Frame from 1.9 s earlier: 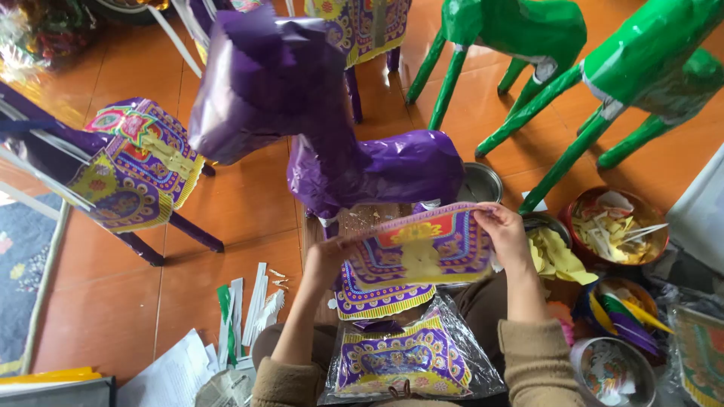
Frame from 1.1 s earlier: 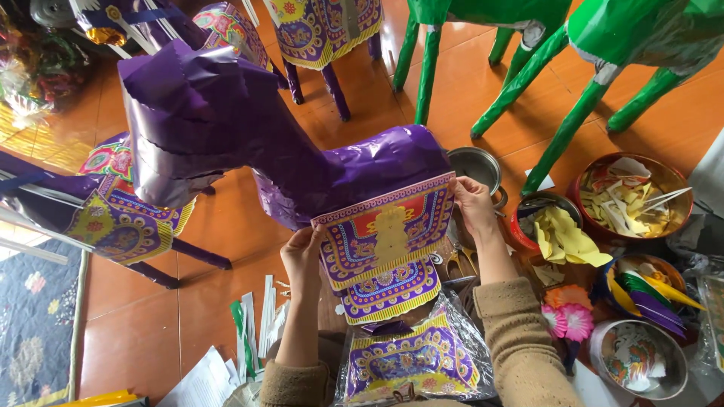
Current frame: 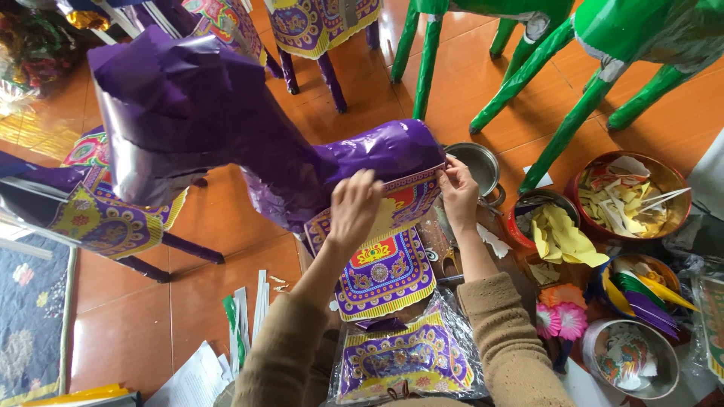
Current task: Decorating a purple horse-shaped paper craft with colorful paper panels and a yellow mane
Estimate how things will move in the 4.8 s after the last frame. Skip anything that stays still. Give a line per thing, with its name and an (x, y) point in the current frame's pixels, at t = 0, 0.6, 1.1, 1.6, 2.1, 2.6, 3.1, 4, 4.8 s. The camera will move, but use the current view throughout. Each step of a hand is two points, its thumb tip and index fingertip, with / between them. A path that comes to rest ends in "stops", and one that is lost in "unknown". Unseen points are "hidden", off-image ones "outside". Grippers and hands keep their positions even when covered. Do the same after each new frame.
purple patterned paper saddle panel: (390, 210) (397, 211) (389, 211) (380, 210) (380, 210) (380, 210) (380, 210) (382, 214) (365, 215)
left hand: (377, 191)/(379, 186) (408, 161)/(385, 140) (405, 161)/(385, 137) (308, 212)/(313, 200) (306, 224)/(239, 200) (320, 220)/(250, 189) (319, 213)/(250, 183) (314, 216)/(246, 175) (222, 290)/(214, 287)
right hand: (435, 170)/(439, 174) (433, 168)/(440, 171) (439, 189)/(429, 180) (443, 196)/(435, 185) (460, 188)/(469, 173) (319, 234)/(305, 219) (320, 210)/(319, 166) (442, 184)/(438, 158) (347, 297)/(345, 293)

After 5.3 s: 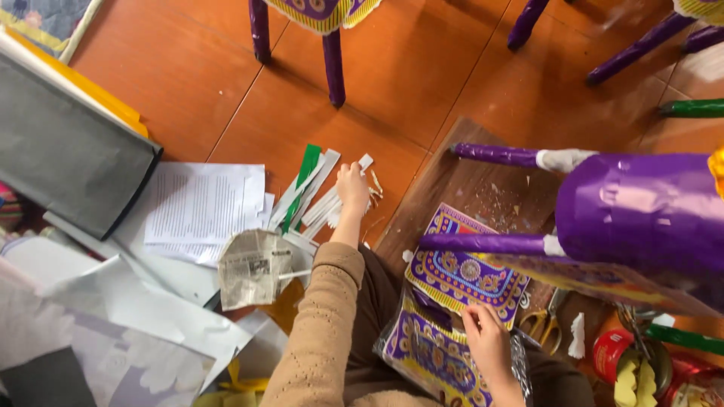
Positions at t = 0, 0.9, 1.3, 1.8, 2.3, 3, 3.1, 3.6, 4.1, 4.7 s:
white paper rein strips: (330, 201) (439, 250) (574, 336) outside outside (723, 306) stops
white paper rein strips: (335, 206) (437, 259) (530, 363) outside (710, 364) hidden hidden hidden hidden hidden
left hand: (361, 175)/(359, 170) (441, 254)/(454, 245) (536, 304)/(576, 302) unknown
right hand: (462, 316)/(464, 311) (463, 284)/(468, 268) (675, 362)/(679, 370) outside unknown

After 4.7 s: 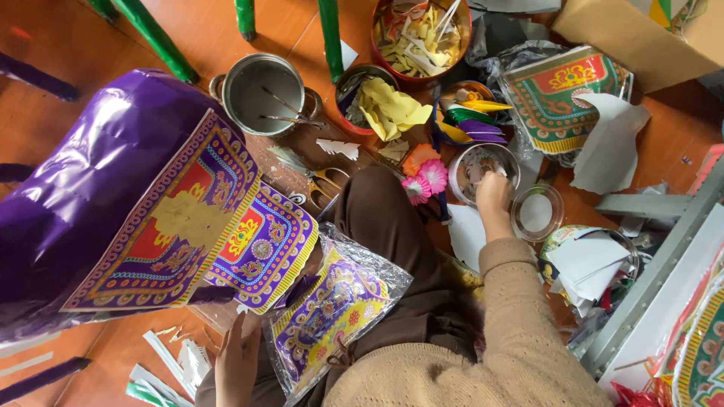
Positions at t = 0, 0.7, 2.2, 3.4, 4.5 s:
colorful dragon-head paper cutout: (486, 170) (314, 147) (160, 310) outside hidden
left hand: (257, 332)/(244, 314) (260, 335)/(249, 316) (138, 401)/outside unknown
right hand: (488, 180)/(488, 183) (314, 145)/(304, 142) outside unknown

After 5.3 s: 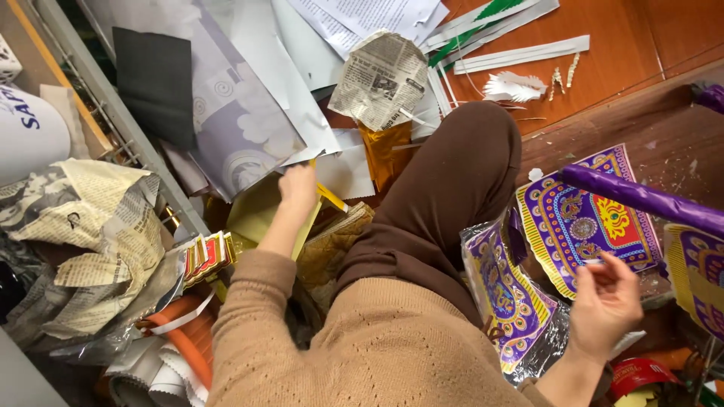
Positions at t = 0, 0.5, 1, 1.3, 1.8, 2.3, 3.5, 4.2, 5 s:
yellow fringed paper mane: (322, 190) (414, 198) (635, 299) (610, 274) (586, 232) (584, 220) (564, 210) (574, 215) (554, 213)
thin glue brush: hidden hidden hidden hidden outside outside (694, 276) (597, 333) (672, 257)
left hand: (306, 187)/(308, 179) (423, 185)/(426, 178) (599, 311)/(615, 288) (597, 278)/(597, 271) (590, 242)/(573, 226) (567, 243)/(573, 220) (549, 226)/(550, 206) (559, 236)/(563, 218) (548, 218)/(539, 211)
right hand: (583, 266)/(597, 255) (549, 271)/(550, 268) (645, 303)/(648, 303) outside/(714, 348) (697, 366)/(701, 369) (674, 375)/(676, 364) (646, 277)/(632, 269) (557, 343)/(566, 317) (612, 274)/(620, 259)

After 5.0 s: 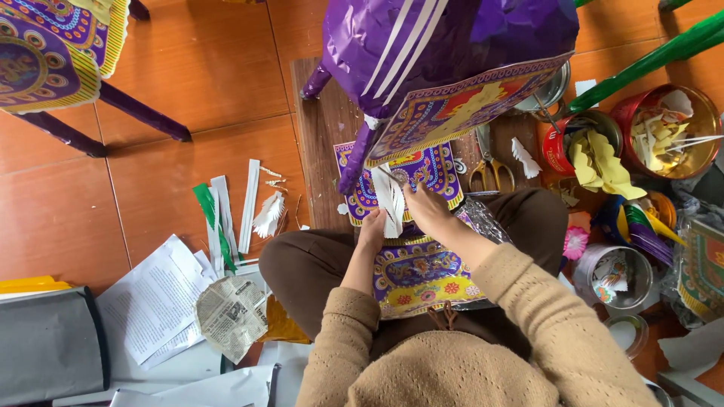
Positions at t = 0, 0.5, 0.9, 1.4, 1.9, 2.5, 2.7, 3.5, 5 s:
yellow fringed paper mane: (388, 200) (387, 198) (394, 193) (400, 191) (404, 194) (442, 215) (457, 198) hidden hidden
thin glue brush: (396, 181) (397, 202) (414, 227) (514, 225) (563, 105) hidden hidden hidden hidden
left hand: (388, 209)/(386, 209) (385, 206)/(382, 206) (371, 186)/(394, 195) (397, 203)/(399, 188) (401, 209)/(401, 198) (389, 219)/(392, 203) (384, 212)/(386, 206) unknown
right hand: (417, 206)/(409, 193) (410, 213)/(418, 209) (452, 262)/(429, 240) (521, 248)/(509, 238) (481, 187)/(475, 184) (481, 236)/(475, 221) (543, 207)/(543, 199) unknown

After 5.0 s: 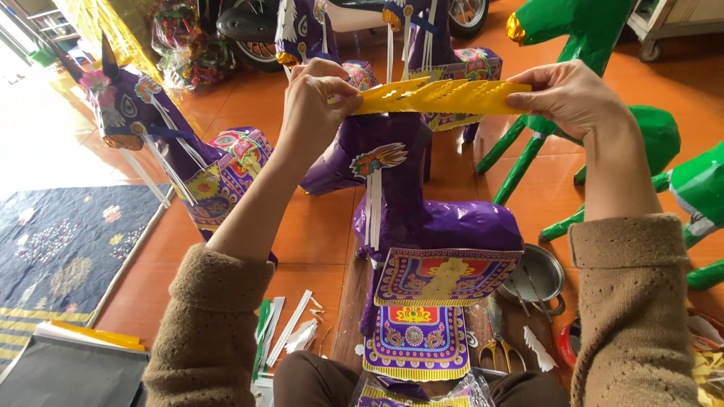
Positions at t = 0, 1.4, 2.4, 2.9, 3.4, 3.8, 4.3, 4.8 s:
yellow fringed paper mane: (436, 97) (420, 110) (406, 110) (402, 112) stops
right hand: (507, 102)/(502, 88) (483, 138)/(483, 132) (457, 140)/(463, 132) (442, 161)/(446, 157) (418, 171)/(420, 165) (416, 172)/(420, 170) (429, 166)/(438, 138) (417, 170)/(428, 151)

